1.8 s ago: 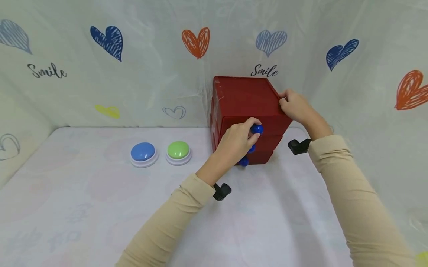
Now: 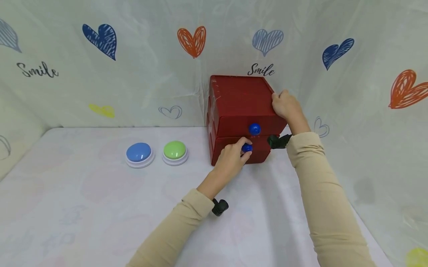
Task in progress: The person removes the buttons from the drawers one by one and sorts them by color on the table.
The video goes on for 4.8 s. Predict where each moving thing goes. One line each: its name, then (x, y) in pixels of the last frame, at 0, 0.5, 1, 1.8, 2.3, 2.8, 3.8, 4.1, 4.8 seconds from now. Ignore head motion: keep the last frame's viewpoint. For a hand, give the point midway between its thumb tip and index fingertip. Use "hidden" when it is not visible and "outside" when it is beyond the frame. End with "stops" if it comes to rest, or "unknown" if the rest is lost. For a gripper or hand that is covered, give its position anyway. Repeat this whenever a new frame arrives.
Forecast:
red drawer with blue knob: (247, 145) (247, 147) (250, 151) (252, 156) (254, 162) (255, 165) (258, 171) stops
left hand: (250, 149) (252, 153) (255, 160) (258, 174) (261, 186) (263, 194) (266, 209) (266, 210) (253, 184)

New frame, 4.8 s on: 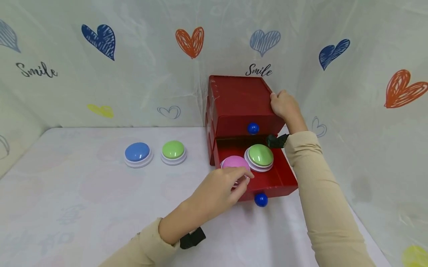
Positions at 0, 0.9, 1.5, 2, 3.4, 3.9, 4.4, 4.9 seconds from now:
pink button with white base: (235, 168) (236, 171) (236, 171) (235, 171) (240, 159) (220, 157) (193, 155) (157, 156)
left hand: (251, 183) (237, 173) (241, 174) (242, 177) (242, 165) (222, 162) (194, 160) (156, 162)

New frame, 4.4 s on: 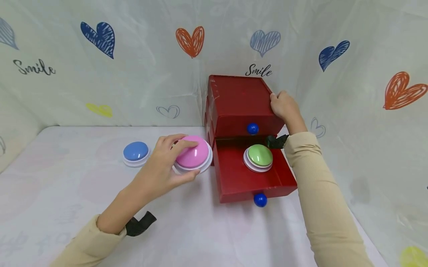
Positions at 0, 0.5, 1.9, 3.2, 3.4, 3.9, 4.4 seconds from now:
pink button with white base: (193, 154) (156, 156) (100, 152) (97, 153) stops
left hand: (193, 160) (155, 161) (98, 153) (94, 153) stops

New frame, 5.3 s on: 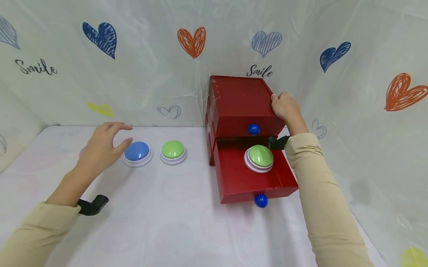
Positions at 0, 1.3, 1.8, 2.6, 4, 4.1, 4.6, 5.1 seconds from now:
green button with white base: (259, 158) (259, 158) (259, 158) (260, 158) (260, 160) (259, 161) (253, 161) (247, 154)
left hand: (126, 135) (238, 158) (254, 159) (259, 162) (263, 166) (263, 166) (256, 166) (251, 160)

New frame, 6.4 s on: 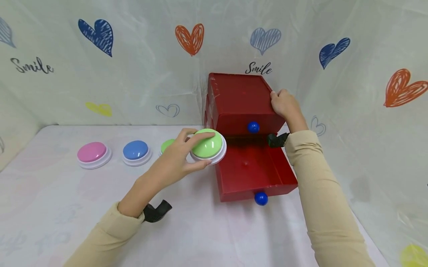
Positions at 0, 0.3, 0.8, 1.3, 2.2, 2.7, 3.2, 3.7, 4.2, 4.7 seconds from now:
green button with white base: (208, 146) (191, 146) (174, 154) (168, 165) (170, 177) (172, 180) stops
left hand: (209, 150) (192, 150) (175, 157) (168, 167) (169, 180) (171, 182) (171, 184) (171, 184) (172, 184) (181, 182)

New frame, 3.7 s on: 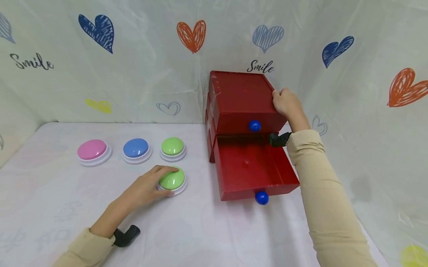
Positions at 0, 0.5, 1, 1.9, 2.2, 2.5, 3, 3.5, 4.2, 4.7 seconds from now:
red drawer with blue knob: (256, 168) (256, 168) (256, 168) (256, 168) (256, 168) (256, 168) (257, 168) (256, 166) (254, 162) (253, 159)
left hand: (172, 183) (172, 183) (181, 180) (255, 211) (262, 207) (263, 206) (263, 204) (264, 200) (261, 194) (258, 188)

